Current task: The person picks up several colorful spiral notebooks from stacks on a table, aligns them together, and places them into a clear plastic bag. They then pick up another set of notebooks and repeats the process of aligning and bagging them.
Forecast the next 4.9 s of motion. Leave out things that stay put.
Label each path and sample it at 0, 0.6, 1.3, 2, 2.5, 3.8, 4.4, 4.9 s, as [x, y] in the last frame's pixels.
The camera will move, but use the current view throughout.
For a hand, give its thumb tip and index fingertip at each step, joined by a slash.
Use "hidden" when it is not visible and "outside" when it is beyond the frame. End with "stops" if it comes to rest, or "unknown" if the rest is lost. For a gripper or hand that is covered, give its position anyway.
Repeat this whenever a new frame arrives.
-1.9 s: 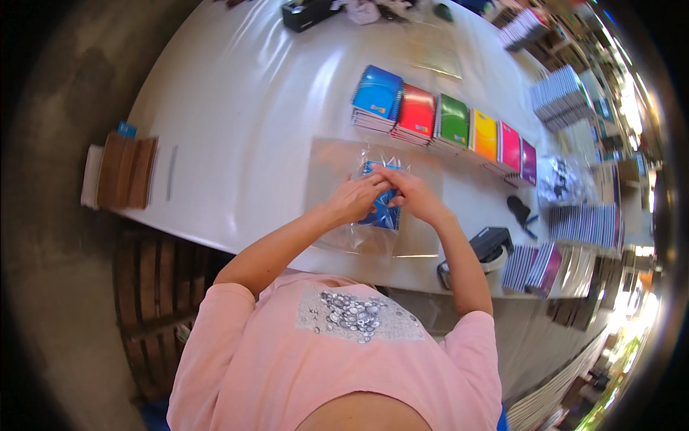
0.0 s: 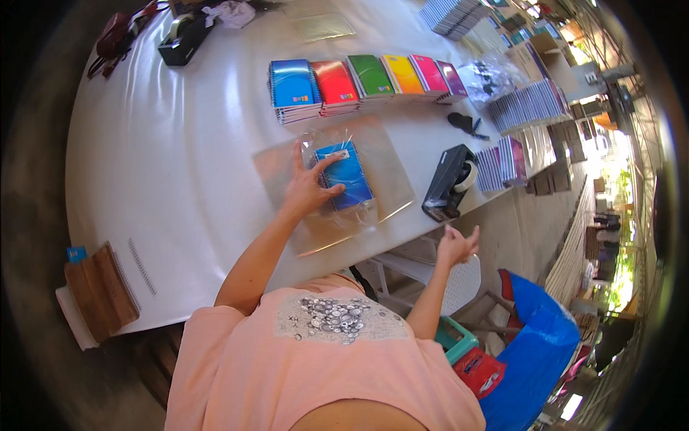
plastic-wrapped bundle of spiral notebooks: [343, 177] [341, 177] [346, 188] [349, 193] [346, 187] [349, 192] [347, 193] [343, 193]
left hand: [341, 189]/[336, 156] [340, 191]/[329, 152] [331, 211]/[320, 185] [347, 235]/[305, 171] [327, 215]/[341, 191] [320, 240]/[356, 199] [312, 231]/[355, 195] [310, 227]/[356, 194]
right hand: [458, 220]/[460, 223] [343, 166]/[359, 119] [369, 201]/[377, 183] [370, 191]/[369, 177] [390, 195]/[384, 172] [457, 208]/[455, 208] [453, 223]/[453, 222] [352, 171]/[338, 123]

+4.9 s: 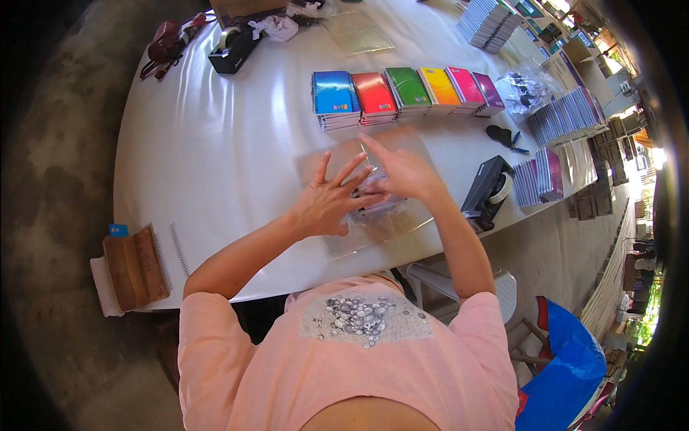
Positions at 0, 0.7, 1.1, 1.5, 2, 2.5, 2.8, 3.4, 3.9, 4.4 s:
left hand: [340, 228]/[384, 197] [373, 203]/[365, 188] [359, 174]/[360, 168] [359, 166]/[363, 156] [375, 202]/[379, 179] [372, 212]/[379, 200] [372, 211]/[378, 199] [375, 213]/[376, 194] [382, 221]/[390, 176] [345, 220]/[337, 173]
right hand: [380, 176]/[365, 129] [385, 203]/[382, 194] [377, 188]/[381, 152] [377, 187]/[373, 179] [389, 189]/[383, 183] [487, 206]/[482, 209] [491, 226]/[483, 225] [384, 199]/[376, 214] [374, 215]/[376, 224] [371, 219]/[378, 178]

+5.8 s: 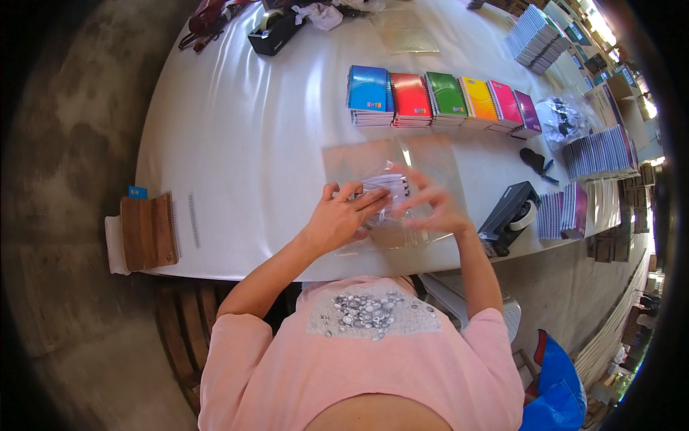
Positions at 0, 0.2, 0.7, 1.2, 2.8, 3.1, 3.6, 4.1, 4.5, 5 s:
left hand: [362, 232]/[385, 198] [356, 232]/[385, 202] [339, 230]/[392, 208] [338, 224]/[391, 206] [383, 194]/[370, 179] [380, 180]/[371, 164] [380, 189]/[376, 180] [380, 207]/[374, 163] [379, 212]/[383, 201] [380, 211]/[382, 199]
right hand: [404, 219]/[395, 196] [394, 178]/[388, 164] [512, 241]/[514, 239] [502, 259]/[502, 258] [375, 204]/[417, 144] [388, 184]/[401, 147] [386, 182]/[388, 165] [391, 192]/[386, 188] [476, 229]/[487, 214] [515, 243]/[508, 239]

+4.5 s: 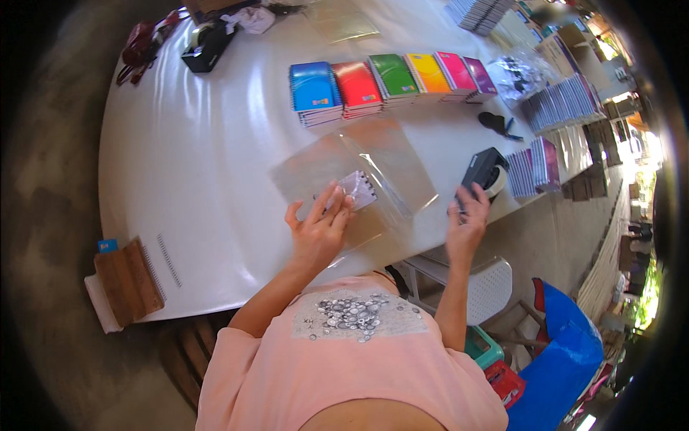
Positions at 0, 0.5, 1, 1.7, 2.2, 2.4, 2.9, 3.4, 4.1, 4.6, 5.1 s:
plastic-wrapped bundle of spiral notebooks: [351, 193] [352, 190] [351, 191] [354, 196] [369, 208] [407, 201] [572, 153] [555, 157] stops
loose set of colorful spiral notebooks: [312, 86] [312, 86] [312, 86] [312, 86] [312, 86] [312, 86] [312, 86] [312, 86] [310, 87] [314, 85] [318, 125]
left hand: [347, 212]/[348, 200] [348, 211]/[347, 198] [346, 214]/[347, 205] [347, 220]/[351, 191] [354, 220]/[356, 185] [387, 260]/[425, 274] [353, 203]/[325, 175] [347, 214]/[320, 183] [312, 174]/[370, 142] [263, 127]/[241, 86] [319, 137]/[319, 137]
right hand: [449, 204]/[457, 188] [491, 207]/[483, 204] [483, 232]/[483, 232] [354, 203]/[353, 229] [390, 219]/[391, 210] [435, 231]/[439, 194] [583, 169]/[579, 157] [572, 164]/[577, 154] [324, 102]/[342, 89] [330, 105]/[341, 89] [419, 116]/[407, 70]

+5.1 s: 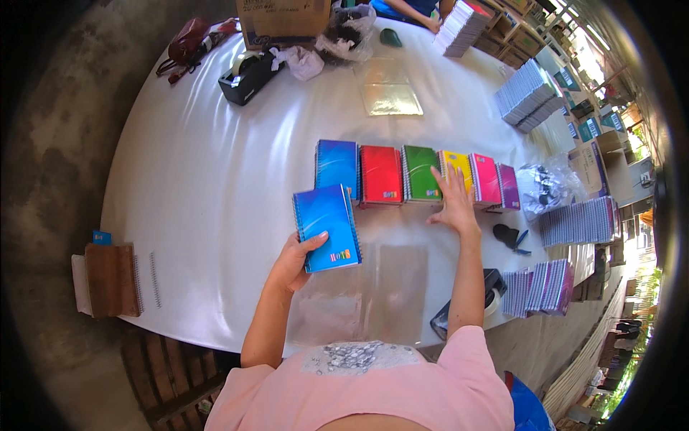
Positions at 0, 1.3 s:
loose set of colorful spiral notebooks: [326, 227] [392, 227]
left hand: [326, 232]/[327, 225] [385, 237]/[384, 224]
right hand: [434, 220]/[437, 170] [455, 209]/[459, 174]

